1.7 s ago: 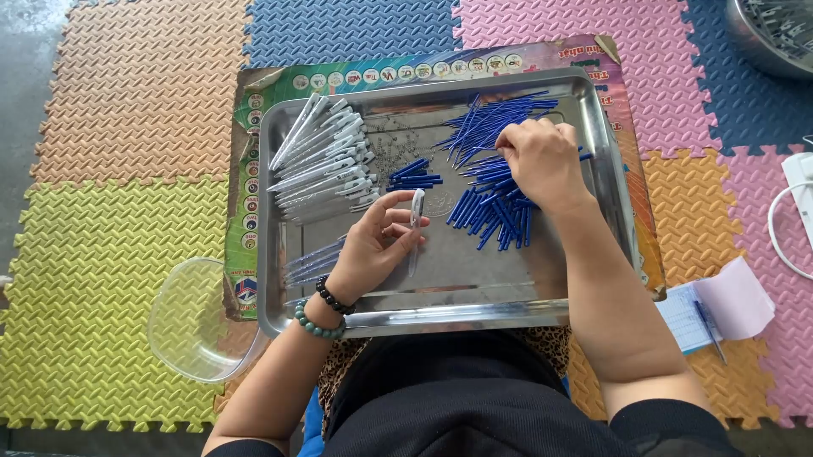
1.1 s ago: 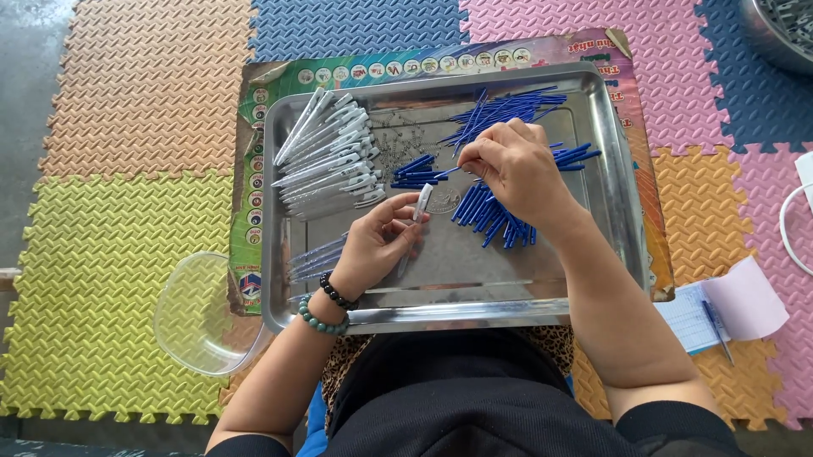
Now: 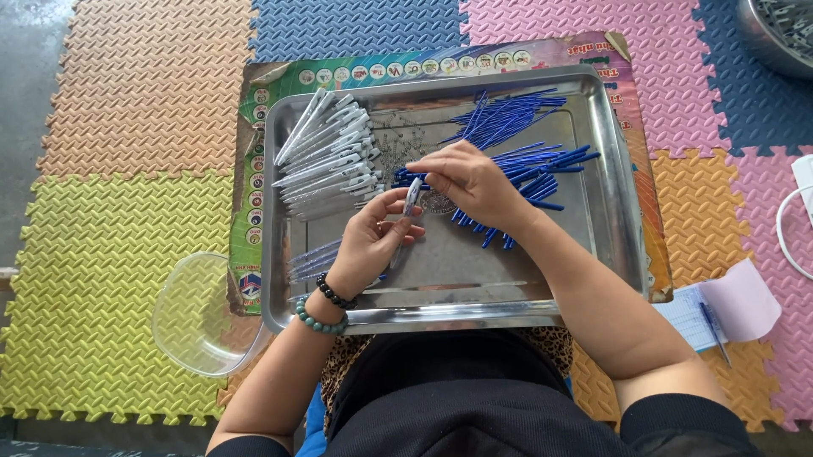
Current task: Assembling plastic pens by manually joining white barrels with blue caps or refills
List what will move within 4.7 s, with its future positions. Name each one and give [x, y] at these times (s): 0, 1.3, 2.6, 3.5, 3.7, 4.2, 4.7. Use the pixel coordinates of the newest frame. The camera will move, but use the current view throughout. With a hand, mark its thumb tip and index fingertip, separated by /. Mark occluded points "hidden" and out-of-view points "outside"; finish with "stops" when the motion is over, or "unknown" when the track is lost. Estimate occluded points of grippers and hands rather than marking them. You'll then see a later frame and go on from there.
white and clear pen barrel: [405, 216] [415, 220] [416, 224] [418, 228] [418, 229] [347, 211] [297, 238]
blue pen plunger tube: [417, 175] [446, 182] hidden hidden hidden [387, 193] hidden
left hand: [408, 221]/[410, 190] [414, 227]/[419, 202] [419, 233]/[423, 206] [421, 238]/[427, 211] [421, 238]/[427, 212] [354, 219]/[367, 198] [368, 215]/[380, 204]
right hand: [426, 175]/[408, 164] [452, 172]/[445, 153] [441, 185]/[436, 188] [439, 188]/[434, 196] [439, 181]/[436, 201] [445, 146]/[440, 141] [441, 173]/[441, 166]

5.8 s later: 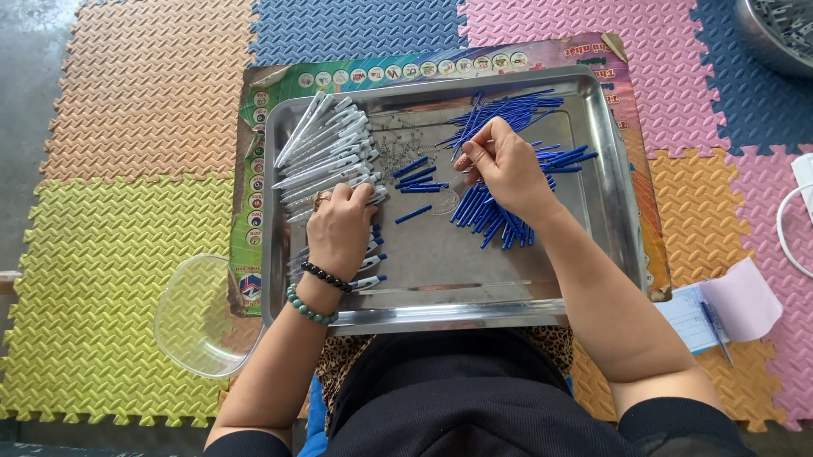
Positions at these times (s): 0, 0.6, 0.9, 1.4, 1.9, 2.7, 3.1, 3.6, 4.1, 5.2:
white and clear pen barrel: [333, 207] [356, 201] [414, 206] [423, 225] [416, 231] [422, 234] [428, 243] [435, 235] [432, 240] [436, 247]
thin blue ink refill: hidden hidden hidden hidden [502, 161] [466, 177] [462, 190] [435, 238] [432, 244] hidden
blue pen plunger tube: hidden hidden hidden hidden hidden hidden hidden [494, 196] [470, 179] [462, 196]
small metal spring: [456, 155] [445, 157] [437, 174] hidden hidden hidden hidden hidden hidden hidden
left hand: [373, 212]/[368, 195] [382, 197]/[385, 188] [419, 200]/[428, 185] [424, 205]/[428, 192] [417, 205]/[423, 195] [425, 214]/[432, 200] [435, 222]/[443, 209] [435, 227]/[443, 193] [435, 232]/[439, 183] [441, 236]/[449, 202]
right hand: [465, 144]/[465, 149] [451, 157]/[449, 152] [445, 171]/[445, 165] [438, 180]/[431, 176] [507, 159]/[514, 155] [470, 168]/[461, 163] [457, 187]/[454, 181] [506, 188]/[499, 185] [479, 182]/[469, 175] [472, 176]/[476, 163]

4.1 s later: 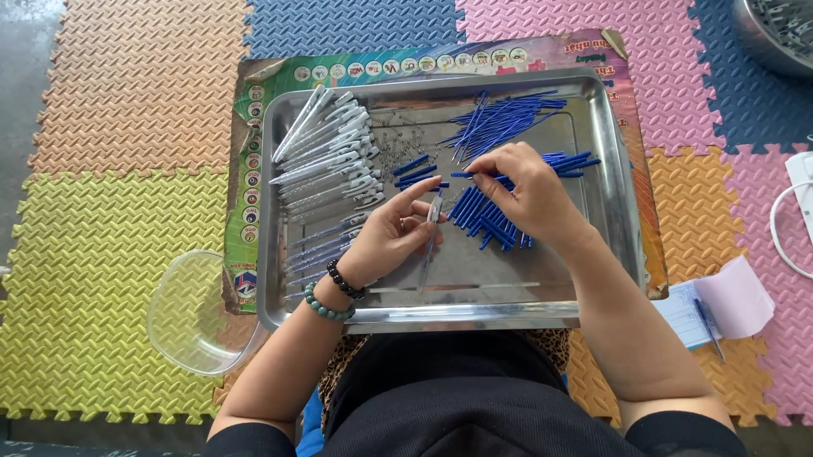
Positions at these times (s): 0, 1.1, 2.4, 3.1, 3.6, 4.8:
blue pen plunger tube: [467, 175] [459, 191] [458, 195] [449, 201] hidden hidden
left hand: [432, 228]/[437, 179] [438, 232]/[446, 198] [441, 236]/[447, 208] [435, 234]/[442, 208] [437, 236]/[441, 209] [437, 249]/[450, 206]
right hand: [477, 178]/[467, 171] [469, 171]/[474, 159] [465, 191]/[460, 183] [454, 202]/[451, 197] [453, 200]/[455, 204] [464, 195]/[460, 201]

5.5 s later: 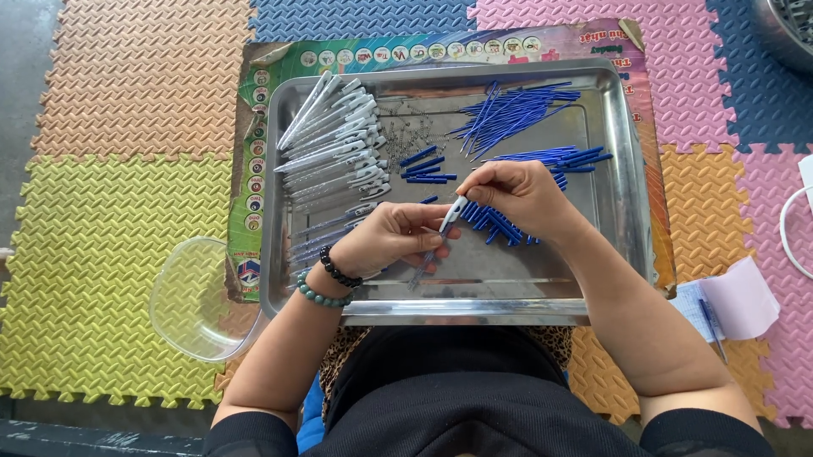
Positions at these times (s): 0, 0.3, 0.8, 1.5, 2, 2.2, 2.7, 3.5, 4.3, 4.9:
white and clear pen barrel: [440, 237] [323, 216] [309, 235] stops
white and clear pen barrel: hidden hidden hidden [348, 195] [442, 213] [441, 218] [430, 214] stops
thin blue ink refill: hidden hidden hidden hidden hidden hidden [516, 162] [493, 157] hidden hidden
left hand: [437, 242]/[452, 205] [323, 219]/[351, 201] [343, 205]/[350, 200] [349, 200]/[357, 193] [440, 219]/[448, 201] [438, 223]/[447, 203] [430, 217]/[438, 200] [432, 223]/[441, 206] [425, 213]/[436, 198] [428, 217]/[436, 201]
right hand: [473, 191]/[461, 190] [460, 182]/[455, 174] [464, 185]/[462, 183] [479, 162]/[475, 147] [474, 165]/[477, 155] [467, 176]/[467, 171] [523, 165]/[528, 163] [519, 142]/[510, 139] [464, 183]/[457, 177] [476, 165]/[470, 155]

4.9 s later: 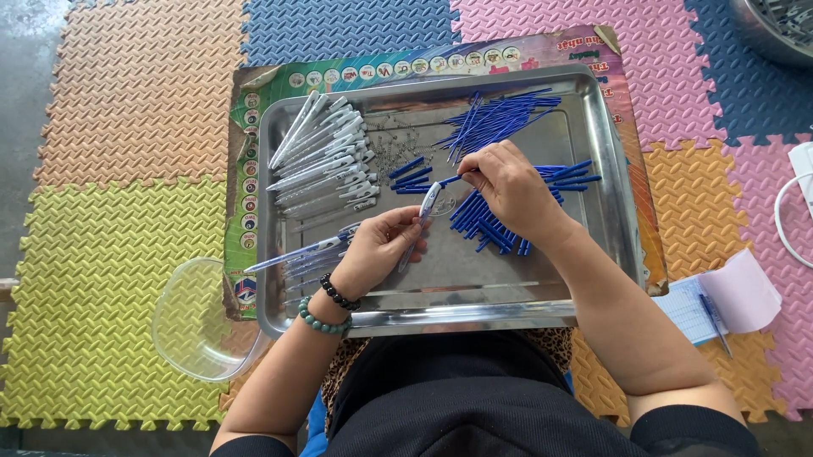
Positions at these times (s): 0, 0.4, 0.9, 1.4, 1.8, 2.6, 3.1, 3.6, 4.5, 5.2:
white and clear pen barrel: [419, 223] [426, 236] [426, 230] [426, 230] [426, 232] [297, 233] [299, 242] stops
white and clear pen barrel: hidden hidden hidden hidden hidden hidden hidden [334, 214] [394, 215] [403, 222]
left hand: [419, 228]/[426, 211] [426, 238]/[435, 220] [423, 235]/[432, 217] [423, 238]/[431, 218] [425, 240]/[433, 222] [295, 232]/[313, 223] [330, 221]/[331, 212] [348, 218]/[345, 214] [405, 215]/[407, 195] [410, 221]/[413, 198]
right hand: [463, 175]/[456, 165] [464, 173]/[467, 163] [461, 180]/[457, 175] [455, 189]/[454, 194] [458, 190]/[451, 194] [432, 186]/[411, 172] [441, 181]/[430, 178] [444, 194]/[444, 189] [441, 186]/[434, 177] [439, 194]/[427, 186]

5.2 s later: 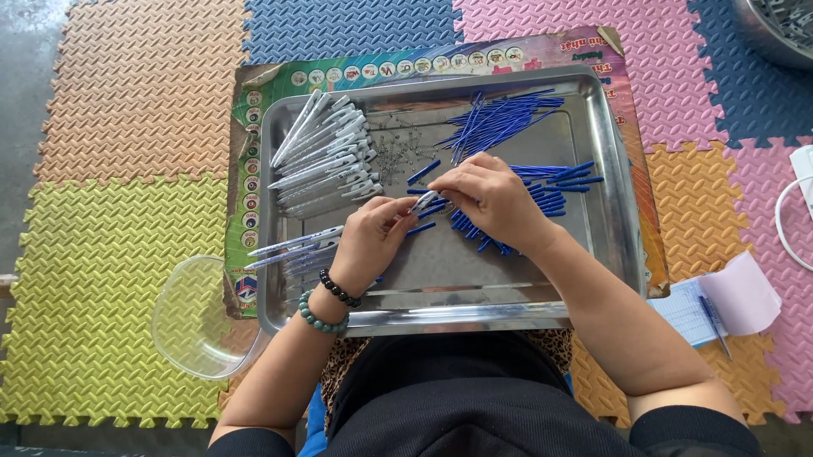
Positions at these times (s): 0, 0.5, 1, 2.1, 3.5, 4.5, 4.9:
white and clear pen barrel: [406, 221] [406, 221] [411, 225] [402, 217] [414, 222] [410, 220] [301, 217]
thin blue ink refill: hidden [508, 172] [467, 177] hidden hidden hidden hidden
blue pen plunger tube: hidden hidden hidden [433, 162] [447, 181] [373, 200] [347, 207]
left hand: [414, 219]/[417, 197] [412, 220]/[414, 197] [418, 226]/[421, 206] [406, 213]/[404, 179] [417, 228]/[424, 206] [412, 221]/[420, 204] [305, 220]/[318, 209]
right hand: [443, 193]/[431, 185] [511, 169]/[510, 167] [463, 175]/[460, 168] [452, 166]/[444, 162] [460, 168]/[455, 161] [444, 188]/[434, 188] [437, 185]/[421, 177]

